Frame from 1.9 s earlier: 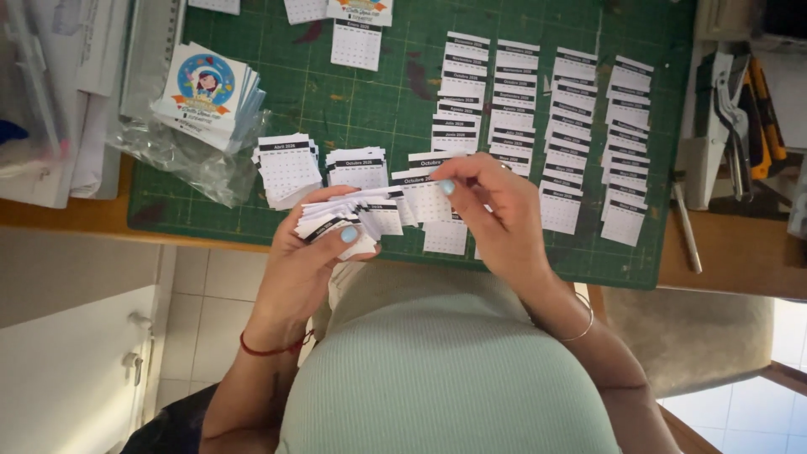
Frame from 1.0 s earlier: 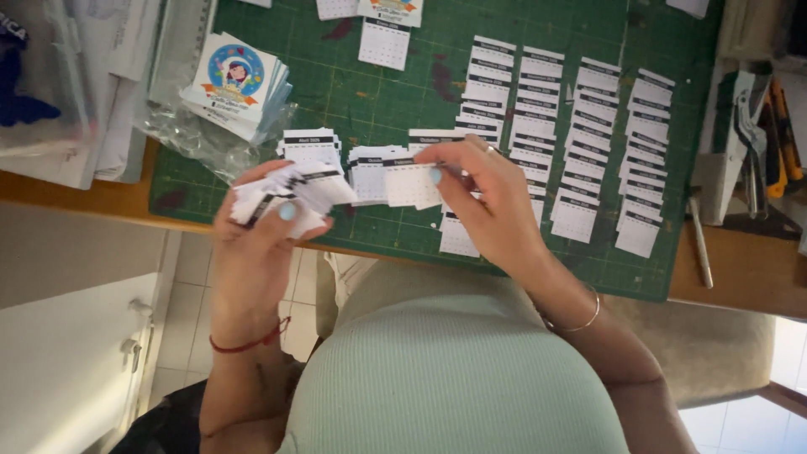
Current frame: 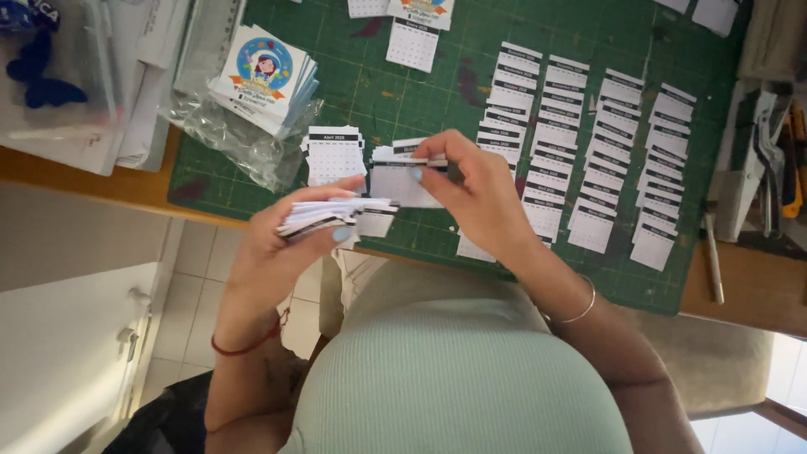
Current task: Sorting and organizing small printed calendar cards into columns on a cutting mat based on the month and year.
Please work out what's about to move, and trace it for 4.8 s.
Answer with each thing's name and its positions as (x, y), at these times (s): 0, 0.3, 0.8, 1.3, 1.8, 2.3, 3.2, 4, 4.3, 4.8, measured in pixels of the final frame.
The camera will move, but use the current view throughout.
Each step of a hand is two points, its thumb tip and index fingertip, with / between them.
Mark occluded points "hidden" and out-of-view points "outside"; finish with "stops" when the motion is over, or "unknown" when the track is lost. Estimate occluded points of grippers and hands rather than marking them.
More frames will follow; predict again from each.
stack of small calendar cards: (334, 219) (314, 222) (321, 225) (344, 243) (356, 247) (472, 278) (532, 305) (531, 306) (534, 304) (506, 259)
Octubre calendar card: (403, 180) (393, 179) (396, 167) (385, 173) stops
Febrero calendar card: (421, 154) (411, 150) (407, 146) (411, 134) (615, 239) (614, 244) (564, 212) (543, 223) stops
left hand: (353, 235)/(352, 195) (334, 236)/(334, 199) (340, 239)/(342, 204) (355, 257)/(369, 229) (360, 257)/(374, 234) (477, 288)/(493, 275) (531, 320)/(552, 303) (529, 321)/(550, 304) (526, 317)/(549, 303) (521, 276)/(539, 237)
right hand: (423, 174)/(415, 157) (414, 166)/(411, 157) (417, 152)/(416, 159) (447, 140)/(431, 131) (638, 243)/(650, 232) (635, 247)/(637, 239) (587, 222)/(584, 209) (560, 225)/(551, 210) (578, 225)/(577, 201) (570, 278)/(562, 270)

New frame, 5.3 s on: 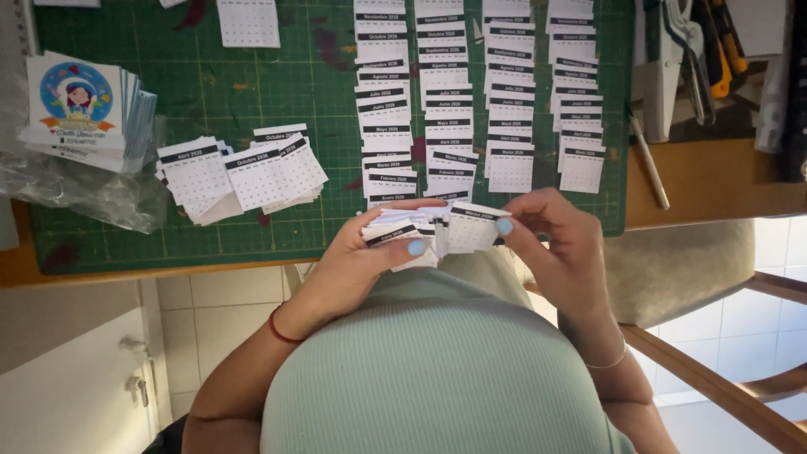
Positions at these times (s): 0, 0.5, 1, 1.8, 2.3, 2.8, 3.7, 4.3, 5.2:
stack of small calendar cards: (403, 235) (420, 245) (427, 244) (424, 244) (415, 240) (416, 247) (407, 241) (416, 234) (436, 253)
Enero calendar card: (477, 227) (463, 254) (471, 252) (477, 237) (482, 236) (496, 213) (504, 209) stops
small calendar card: hidden hidden hidden hidden hidden hidden hidden (483, 236) (503, 220)
left hand: (427, 246)/(436, 195) (435, 260)/(448, 209) (437, 258)/(450, 208) (438, 263)/(446, 205) (428, 260)/(436, 210) (422, 271)/(433, 228) (410, 257)/(427, 223) (423, 252)/(435, 205) (442, 277)/(466, 235)
right hand: (501, 221)/(502, 215) (482, 254)/(477, 252) (482, 243)/(495, 232) (489, 235)/(486, 241) (488, 228)/(490, 243) (518, 205)/(506, 213) (507, 242)/(498, 214) (499, 242)/(501, 256) (523, 221)/(521, 242)

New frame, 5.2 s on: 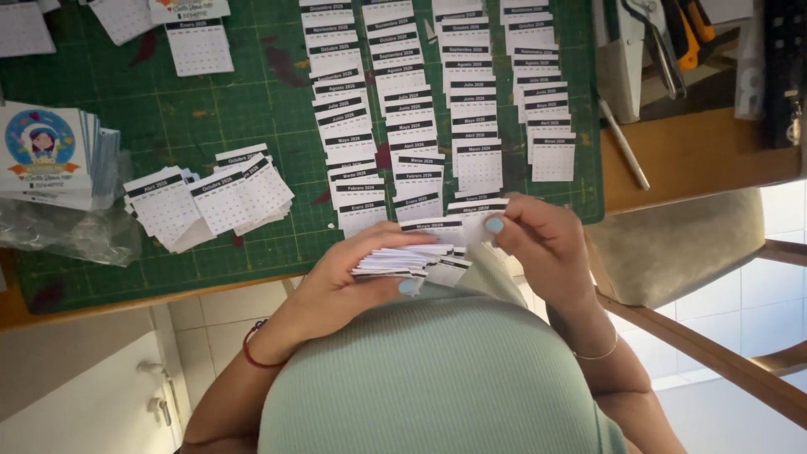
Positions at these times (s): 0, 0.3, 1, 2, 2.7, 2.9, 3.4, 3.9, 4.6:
stack of small calendar cards: (403, 264) (406, 264) (393, 264) (198, 302) (199, 294) (200, 291) (201, 287) (171, 281) (196, 263)
small calendar card: (477, 221) (479, 223) (446, 221) (238, 197) (243, 195) (242, 196) (232, 192) (193, 205) (193, 205)
Mayo calendar card: hidden hidden hidden hidden hidden hidden hidden (224, 250) (249, 221)
left hand: (411, 286)/(432, 242) (412, 283)/(431, 238) (397, 284)/(414, 241) (196, 319)/(211, 272) (199, 311)/(217, 268) (201, 305)/(216, 264) (206, 304)/(217, 259) (186, 294)/(182, 247) (231, 271)/(202, 223)
right hand: (496, 220)/(497, 241) (487, 217)/(499, 242) (458, 227)/(462, 230) (257, 179)/(236, 143) (290, 184)/(251, 146) (290, 191)/(240, 152) (297, 203)/(247, 171) (253, 241)/(234, 225) (277, 209)/(282, 219)

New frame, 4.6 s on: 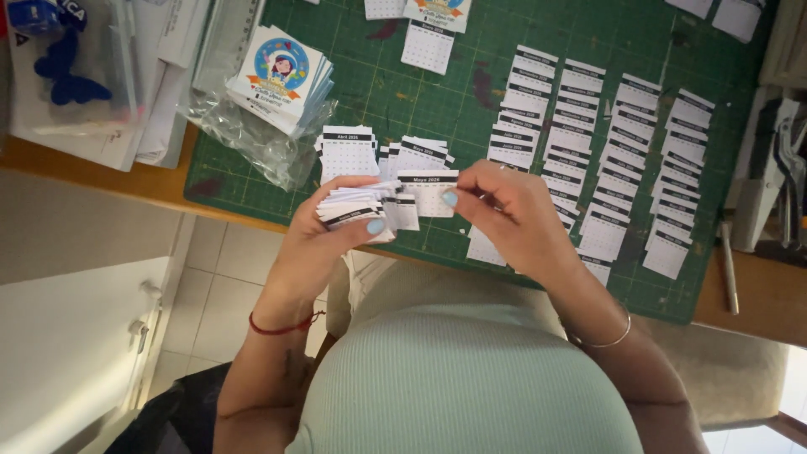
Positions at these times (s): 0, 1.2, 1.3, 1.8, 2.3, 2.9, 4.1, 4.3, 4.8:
stack of small calendar cards: (362, 209) (320, 203) (327, 203) (324, 202) (347, 202) (370, 212) (453, 237) (467, 236) (471, 234)
Mayo calendar card: (429, 193) (422, 170) stops
Enero calendar card: hidden hidden hidden hidden (395, 201) (400, 194) (645, 293) (643, 287) (639, 287)
left hand: (389, 229)/(379, 179) (345, 228)/(327, 177) (353, 228)/(334, 174) (349, 214)/(337, 174) (371, 213)/(362, 168) (384, 233)/(372, 186) (464, 261)/(463, 217) (476, 261)/(479, 220) (481, 257)/(478, 216)
right hand: (458, 193)/(455, 203) (446, 166)/(450, 181) (445, 166)/(454, 181) (442, 154)/(441, 160) (421, 200)/(401, 202) (431, 197)/(421, 190) (675, 287)/(670, 291) (671, 283)/(669, 286) (665, 280)/(673, 281)

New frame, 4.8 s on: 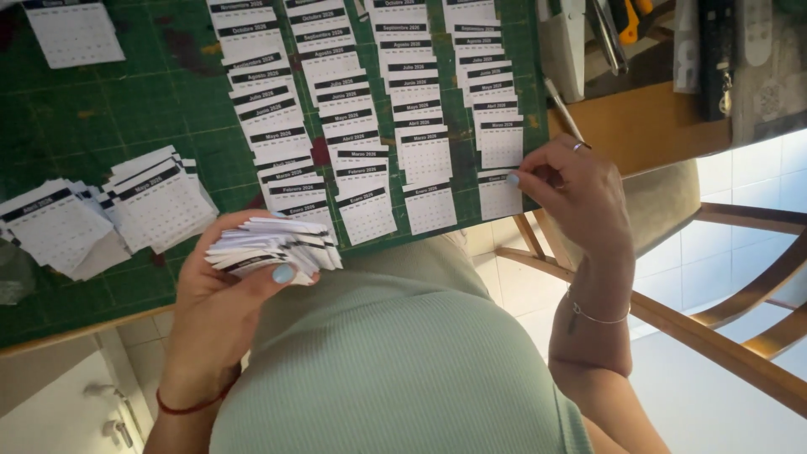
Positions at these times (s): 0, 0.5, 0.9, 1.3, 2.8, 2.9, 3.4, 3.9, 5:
stack of small calendar cards: (270, 246) (261, 254) (202, 276) (153, 287) (81, 303) (84, 302) (143, 297) (177, 322) (448, 288)
Junio calendar card: hidden hidden (178, 253) (181, 250) (155, 216) (167, 219) stops
Febrero calendar card: hidden hidden hidden hidden (156, 178) (161, 174) (179, 173) (486, 123) (442, 167)
left hand: (289, 268)/(274, 218) (280, 273)/(268, 222) (225, 289)/(188, 241) (174, 307)/(129, 260) (109, 313)/(68, 261) (114, 312)/(76, 263) (172, 317)/(153, 270) (198, 334)/(196, 293) (445, 294)/(472, 273)
right hand: (518, 176)/(526, 173) (325, 240)/(319, 236) (210, 251)/(212, 235) (293, 302)/(288, 268) (178, 188)/(178, 186) (182, 188)/(183, 182) (187, 157)/(185, 158) (525, 119)/(524, 102) (479, 149)/(468, 146)

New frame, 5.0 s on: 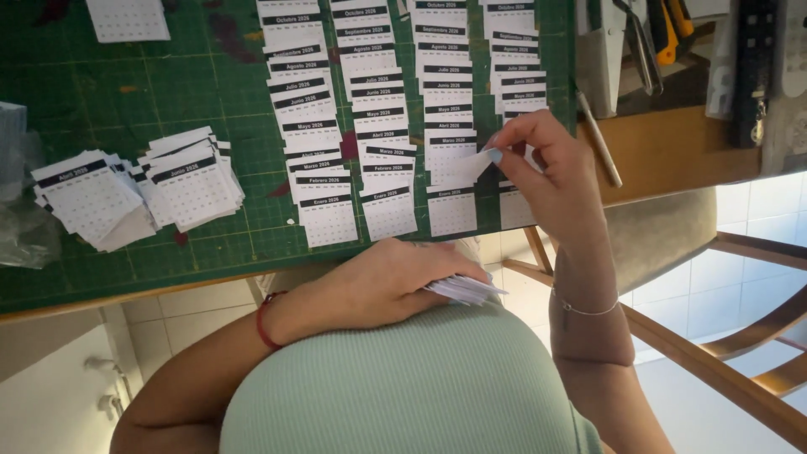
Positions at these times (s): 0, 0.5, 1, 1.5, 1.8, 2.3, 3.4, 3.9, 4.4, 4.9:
stack of small calendar cards: (464, 290) (464, 286) (463, 287) (406, 231) (397, 226) (389, 224) (78, 248) (70, 256) (68, 251) (80, 252)
small calendar card: hidden hidden hidden hidden (444, 222) (464, 195) (179, 188) (167, 194) (201, 204) hidden
Febrero calendar card: hidden hidden hidden hidden hidden hidden hidden hidden (185, 182) (157, 201)
left hand: (461, 295)/(490, 277) (457, 289)/(488, 274) (454, 290)/(484, 275) (416, 256)/(428, 215) (414, 255)/(421, 198) (410, 252)/(417, 202) (101, 266)/(62, 220) (101, 267)/(65, 222) (85, 266)/(56, 216) (104, 264)/(61, 215)
right hand: (506, 153)/(495, 148) (496, 158)/(488, 148) (481, 166)/(470, 156) (474, 221)/(442, 216) (458, 218)/(450, 213) (482, 197)/(482, 192) (200, 168)/(182, 157) (186, 162)/(199, 167) (205, 160)/(218, 150) (174, 166)/(178, 174)

